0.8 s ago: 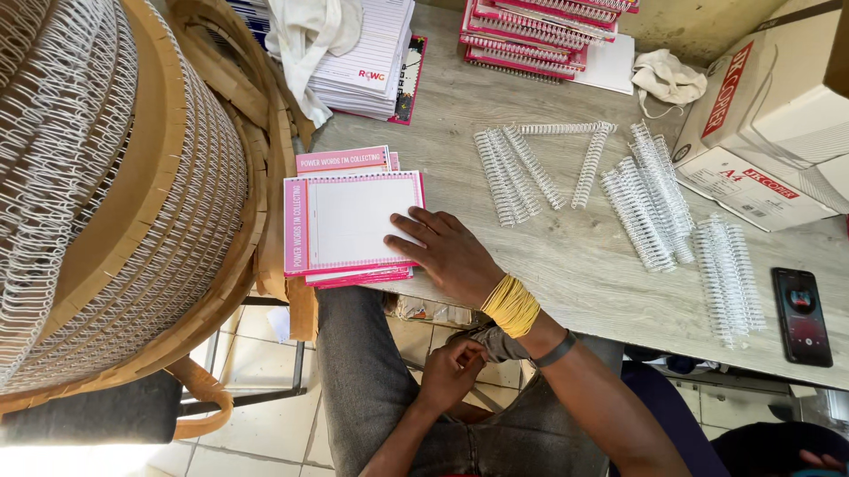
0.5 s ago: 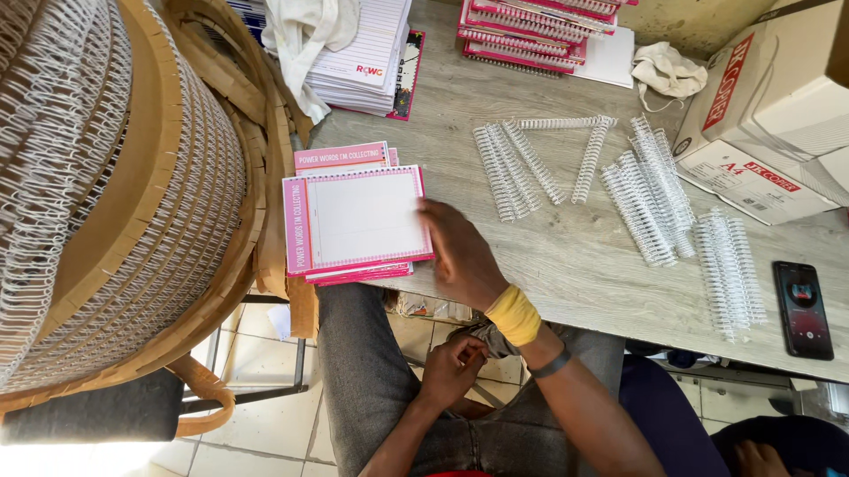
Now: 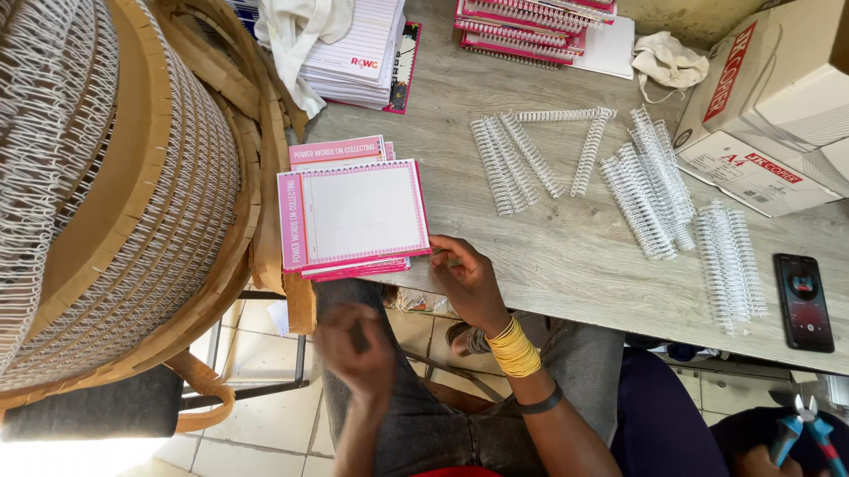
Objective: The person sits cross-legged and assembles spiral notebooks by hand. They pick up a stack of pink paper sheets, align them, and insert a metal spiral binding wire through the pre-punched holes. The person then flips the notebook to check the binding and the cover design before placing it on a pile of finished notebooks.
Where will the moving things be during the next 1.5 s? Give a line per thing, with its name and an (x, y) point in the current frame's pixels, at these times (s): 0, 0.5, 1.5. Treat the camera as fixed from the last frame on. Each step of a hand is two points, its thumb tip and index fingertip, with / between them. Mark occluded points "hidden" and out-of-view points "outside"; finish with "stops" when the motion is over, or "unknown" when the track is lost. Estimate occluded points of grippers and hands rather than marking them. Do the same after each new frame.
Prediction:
stack of pink-bordered paper sheets: (353, 215) (347, 215) (333, 212)
left hand: (368, 317)/(365, 314) (290, 266)/(276, 256) (297, 254)/(290, 266)
right hand: (436, 270)/(431, 247) (420, 296)/(422, 255) (456, 343)/(451, 311)

